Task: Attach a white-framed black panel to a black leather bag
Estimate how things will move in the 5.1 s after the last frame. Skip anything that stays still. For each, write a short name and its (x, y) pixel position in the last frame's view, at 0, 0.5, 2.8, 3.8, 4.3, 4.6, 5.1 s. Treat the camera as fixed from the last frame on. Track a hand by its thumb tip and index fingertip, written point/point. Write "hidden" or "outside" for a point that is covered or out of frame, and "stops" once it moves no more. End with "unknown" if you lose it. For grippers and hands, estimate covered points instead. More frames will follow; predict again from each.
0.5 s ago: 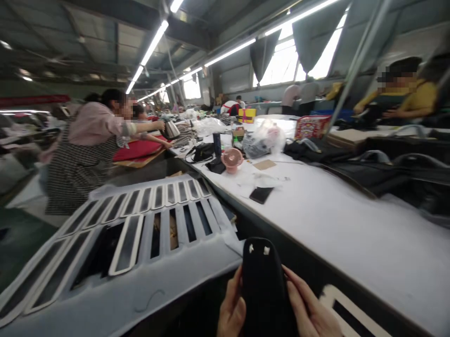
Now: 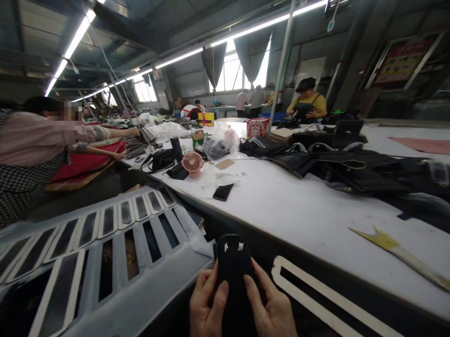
black leather bag with metal studs: (235, 286) (234, 284) (243, 292) (238, 313) (236, 327) (263, 317) (243, 307)
white-framed black panel: hidden hidden hidden (245, 272) (244, 292) (246, 314) hidden
left hand: (225, 282)/(224, 264) (225, 277)/(223, 258) (227, 247)/(244, 253) (228, 246)/(246, 261) (239, 260)/(245, 265) (237, 251)/(243, 258) (225, 251)/(238, 262)

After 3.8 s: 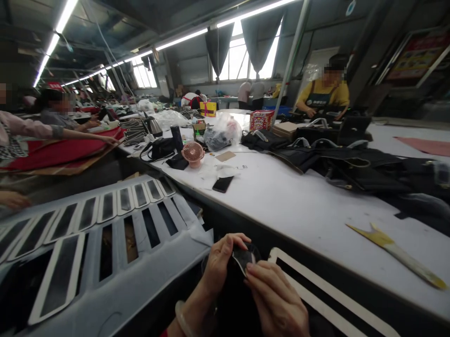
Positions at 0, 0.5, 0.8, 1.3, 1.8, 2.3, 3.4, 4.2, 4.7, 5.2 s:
black leather bag with metal studs: (236, 300) (233, 312) (260, 304) (240, 294) (240, 286) (236, 282) (238, 277) (229, 286) (220, 280) (228, 301)
white-framed black panel: (243, 262) (242, 281) (243, 301) hidden hidden hidden hidden hidden hidden hidden
left hand: (228, 236)/(245, 251) (238, 250)/(244, 255) (236, 242)/(242, 249) (225, 241)/(236, 252) (233, 239)/(240, 237) (219, 236)/(234, 234) (230, 243)/(239, 236) (220, 241)/(227, 237) (185, 236)/(187, 225) unknown
right hand: (254, 282)/(243, 280) (254, 312)/(240, 311) unknown

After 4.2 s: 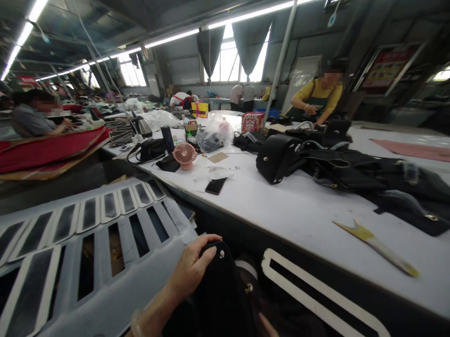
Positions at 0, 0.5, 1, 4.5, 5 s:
black leather bag with metal studs: (225, 295) (215, 290) (224, 312) (245, 280) (241, 278)
left hand: (215, 247)/(222, 242) (177, 245)/(179, 232) unknown

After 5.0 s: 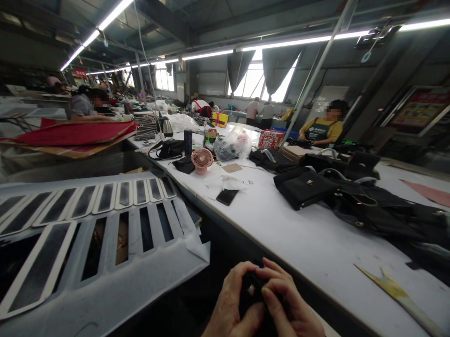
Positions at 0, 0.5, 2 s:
black leather bag with metal studs: (255, 301) (259, 323) (259, 328)
left hand: (260, 307)/(254, 268) (255, 289)/(259, 271) (251, 278)/(254, 275)
right hand: (268, 290)/(264, 296) (262, 281)/(261, 287) (262, 287)/(257, 287)

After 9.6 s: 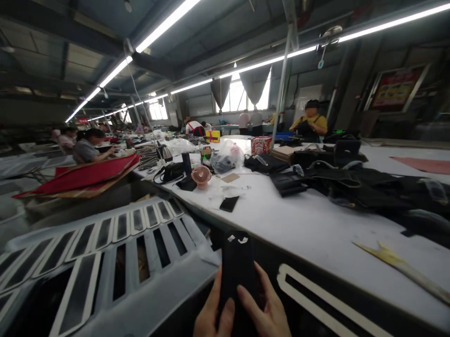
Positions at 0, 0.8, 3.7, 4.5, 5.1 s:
black leather bag with metal clasp: (238, 281) (248, 286) (265, 278) (270, 280) (270, 281)
left hand: (227, 303)/(222, 274) (238, 284)/(237, 273) (252, 266)/(263, 270) (258, 269)/(267, 281) (266, 276)/(269, 278)
right hand: (243, 285)/(249, 262) (258, 292)/(261, 274) unknown

